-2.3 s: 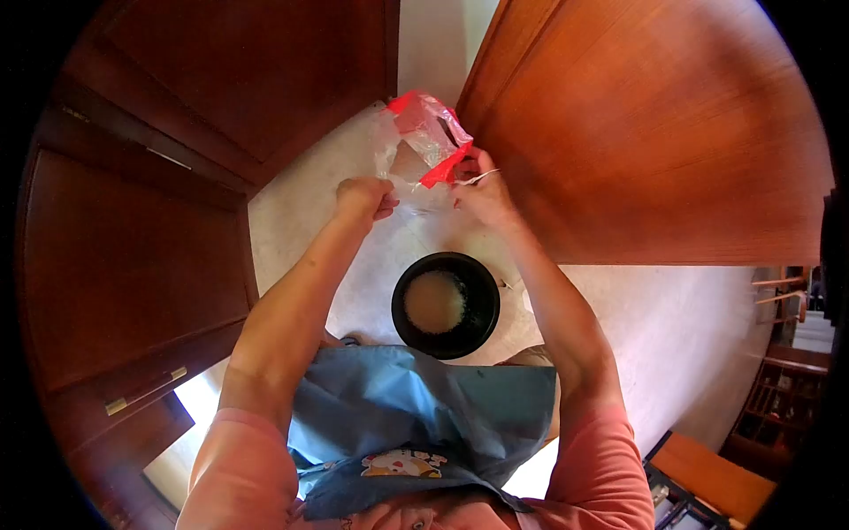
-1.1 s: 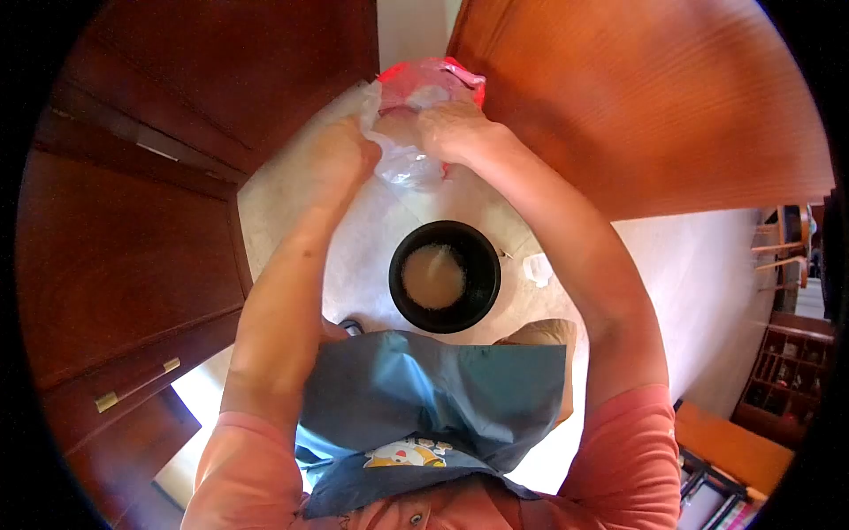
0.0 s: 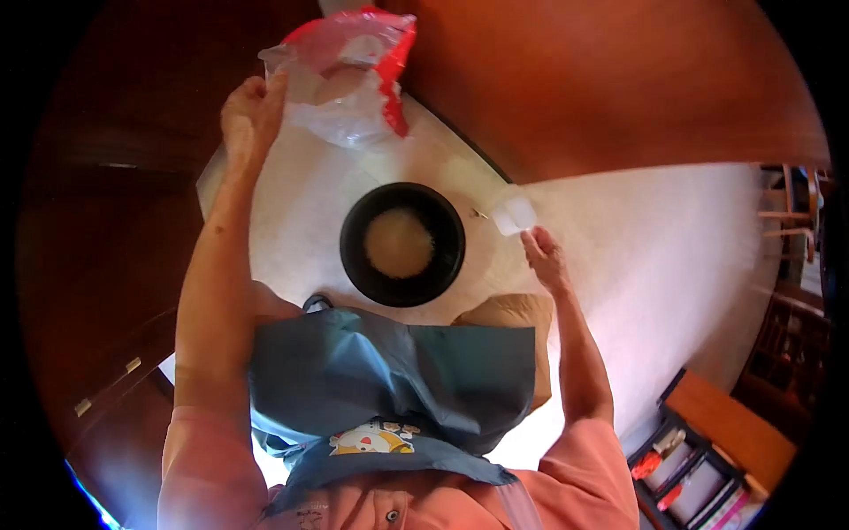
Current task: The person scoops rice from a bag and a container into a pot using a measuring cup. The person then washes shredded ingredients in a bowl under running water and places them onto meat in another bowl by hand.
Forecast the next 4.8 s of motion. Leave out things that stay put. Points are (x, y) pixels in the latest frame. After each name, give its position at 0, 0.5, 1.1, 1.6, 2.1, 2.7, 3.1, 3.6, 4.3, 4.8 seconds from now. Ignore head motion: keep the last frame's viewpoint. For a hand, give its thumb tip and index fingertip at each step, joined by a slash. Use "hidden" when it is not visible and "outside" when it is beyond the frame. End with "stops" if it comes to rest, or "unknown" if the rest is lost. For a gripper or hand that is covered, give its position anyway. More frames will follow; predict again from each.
clear and red plastic rice bag: (345, 79) (354, 86) (391, 66) (390, 67) (402, 87) (389, 85) (387, 86) (384, 87) (367, 75) (363, 78)
translucent plastic measuring cup: (513, 216) (327, 63) hidden hidden hidden (363, 86) (361, 85) (357, 76) (417, 225) hidden
left hand: (283, 75)/(276, 94) (283, 81)/(281, 88) (311, 82)/(313, 90) (314, 82)/(317, 89) (315, 87)/(318, 93) (312, 88)/(309, 99) (310, 85)/(305, 97) (299, 84)/(299, 89) (302, 68)/(297, 71) (304, 74)/(297, 72)
right hand: (523, 235)/(525, 245) (339, 59)/(367, 62) (389, 88)/(397, 72) (364, 97)/(370, 84) (361, 94)/(362, 88) (371, 84)/(381, 100) (374, 86)/(377, 102) (375, 71)/(372, 88) (418, 225)/(434, 225) (390, 233)/(399, 230)

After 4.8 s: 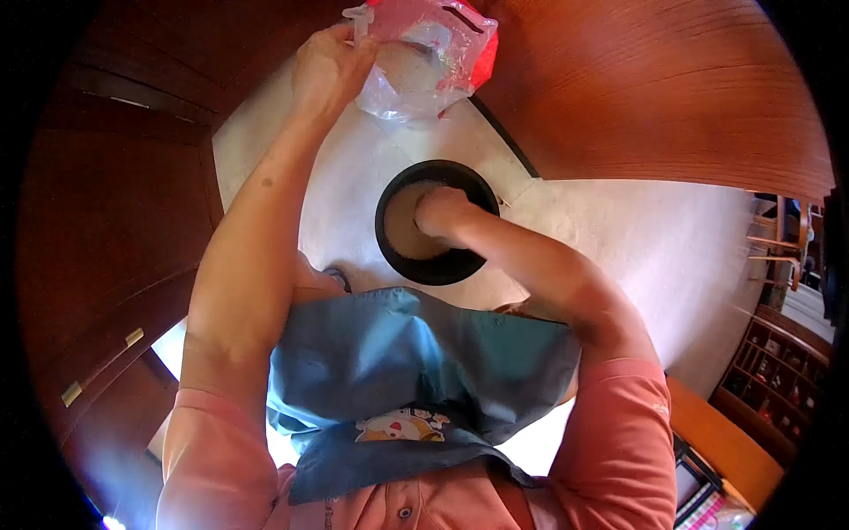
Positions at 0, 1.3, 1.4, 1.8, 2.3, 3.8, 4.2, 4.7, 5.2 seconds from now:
clear and red plastic rice bag: (422, 57) (396, 52) (396, 52) (411, 46) (415, 55) (399, 90) (424, 84) (420, 73) (425, 79)
left hand: (375, 40)/(360, 36) (311, 102)/(299, 82) (330, 105)/(317, 58) (367, 70)/(357, 14) (395, 52)/(381, 53) (368, 67)/(387, 50) (414, 53)/(424, 52) (409, 37)/(407, 35) (413, 33)/(416, 36)
right hand: (423, 218)/(429, 216) (537, 248)/(537, 247) (545, 235)/(544, 230) (407, 99)/(432, 49) (435, 62)/(432, 60) (410, 83)/(414, 80) (440, 69)/(450, 68) (432, 60)/(442, 64) (454, 55)/(457, 56)

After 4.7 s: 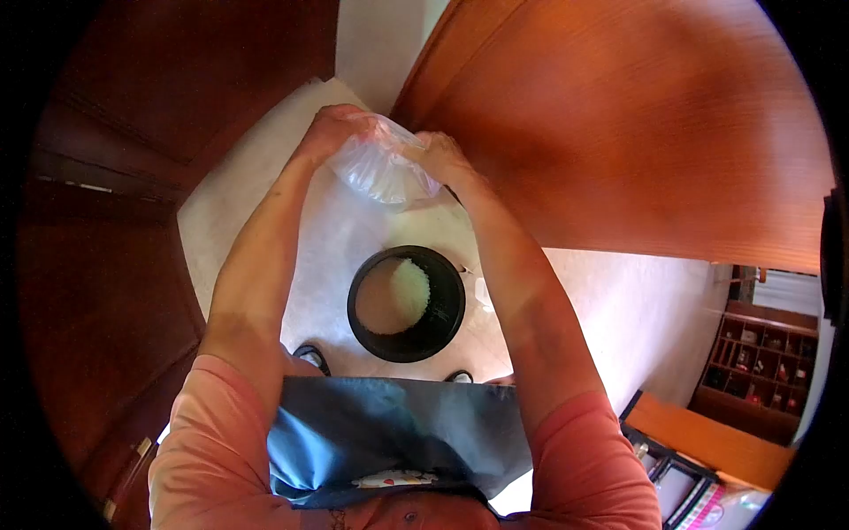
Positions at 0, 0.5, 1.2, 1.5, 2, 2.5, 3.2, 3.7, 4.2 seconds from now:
clear and red plastic rice bag: (385, 162) (388, 166) (382, 172) (388, 172) (400, 172) (404, 170) (392, 182) (399, 176) (402, 173)
small metal binder clip: (466, 270) (466, 270) (466, 270) (466, 270) (466, 270) (478, 238) (394, 150) (398, 147) (390, 147)
left hand: (373, 125)/(371, 120) (377, 118)/(379, 117) (389, 143)/(388, 122) (375, 160)/(384, 143) (383, 152)/(395, 140) (380, 158)/(397, 143) (379, 160)/(392, 147) (379, 158)/(393, 148) (372, 157)/(380, 146)
right hand: (397, 151)/(406, 150) (418, 145)/(420, 141) (404, 169)/(404, 168) (403, 165)/(401, 158) (470, 262)/(467, 255) (473, 245)/(476, 237) (397, 156)/(399, 143) (400, 158)/(407, 148) (405, 146)/(414, 144)

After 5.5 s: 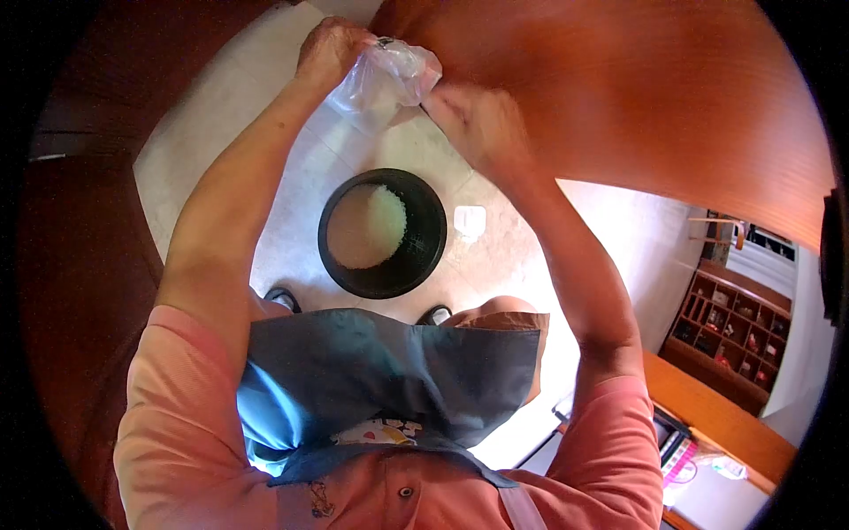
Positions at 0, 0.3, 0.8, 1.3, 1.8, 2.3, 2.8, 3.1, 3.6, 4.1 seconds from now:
clear and red plastic rice bag: (386, 79) (368, 87) (368, 87) (368, 87) (368, 87) (368, 87) (368, 87) hidden hidden hidden
translucent plastic measuring cup: (470, 223) (470, 223) (473, 221) (646, 382) hidden hidden hidden hidden (109, 338) (106, 312)
black rice cooker pot: (382, 233) (382, 233) (382, 231) (370, 347) outside outside hidden hidden (106, 431) (97, 384)
wooden cabinet door with brass handle: (80, 285) (80, 285) (80, 285) (80, 285) (80, 285) hidden hidden (41, 244) stops
left hand: (368, 42)/(369, 37) (345, 49)/(346, 25) (346, 232)/(319, 199) (303, 430)/(304, 398) unknown
right hand: (431, 113)/(437, 105) (460, 230)/(486, 191) (466, 234)/(483, 197) (617, 401)/(659, 335) unknown

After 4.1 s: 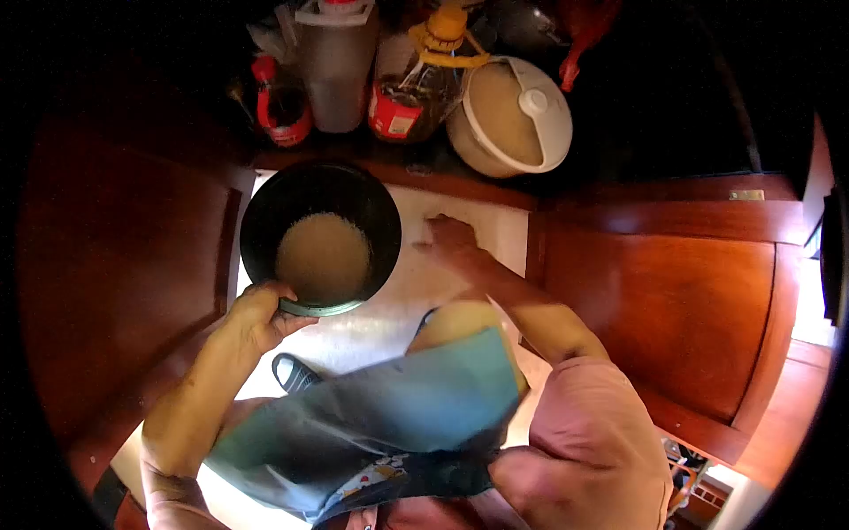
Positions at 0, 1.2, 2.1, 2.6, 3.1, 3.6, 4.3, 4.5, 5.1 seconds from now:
translucent plastic measuring cup: (422, 233) hidden hidden hidden (420, 239) (494, 154) (491, 122) (490, 125) (506, 129)
black rice cooker pot: (321, 238) (324, 245) (320, 245) (317, 248) (299, 255) (316, 240) (323, 251) (324, 251) (331, 243)
left hand: (292, 293)/(298, 289) (299, 295)/(301, 289) (291, 290)/(295, 290) (287, 294)/(291, 294) (277, 303)/(280, 302) (289, 282)/(292, 279) (294, 296)/(298, 288) (295, 297)/(297, 287) (301, 290)/(304, 279)
right hand: (418, 240)/(428, 221) (522, 107)/(535, 91) (519, 101)/(531, 95) (491, 105)/(503, 104) (429, 250)/(434, 239) (511, 177)/(511, 178) (488, 122)/(492, 120) (490, 121)/(493, 121) (507, 141)/(509, 139)

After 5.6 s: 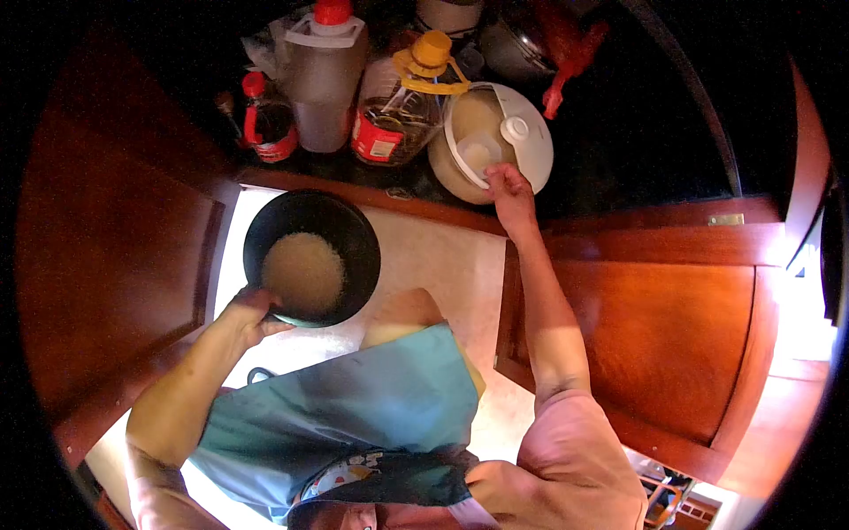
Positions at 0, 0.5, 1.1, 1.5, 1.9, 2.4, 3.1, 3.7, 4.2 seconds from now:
translucent plastic measuring cup: (480, 156) (353, 242) (490, 160) hidden hidden hidden hidden hidden hidden
black rice cooker pot: (312, 258) (328, 242) (331, 239) (313, 251) (312, 256) (312, 254) (311, 251) (303, 249) (305, 246)
clear rice container lid with white knob: (511, 131) (511, 131) (511, 131) (511, 131) (500, 135) (502, 135) (501, 137) (497, 137) (485, 139)
left hand: (279, 299)/(283, 289) (303, 280)/(307, 269) (299, 276)/(303, 263) (279, 293)/(281, 278) (280, 300)/(284, 287) (282, 295)/(286, 282) stops
right hand: (489, 172)/(486, 172) (381, 272)/(378, 267) (491, 166)/(504, 167) (470, 146)/(476, 149) (503, 112)/(519, 119) (504, 136)/(523, 118) (507, 130)/(516, 116) (518, 138)/(500, 118) (480, 93)/(477, 60)

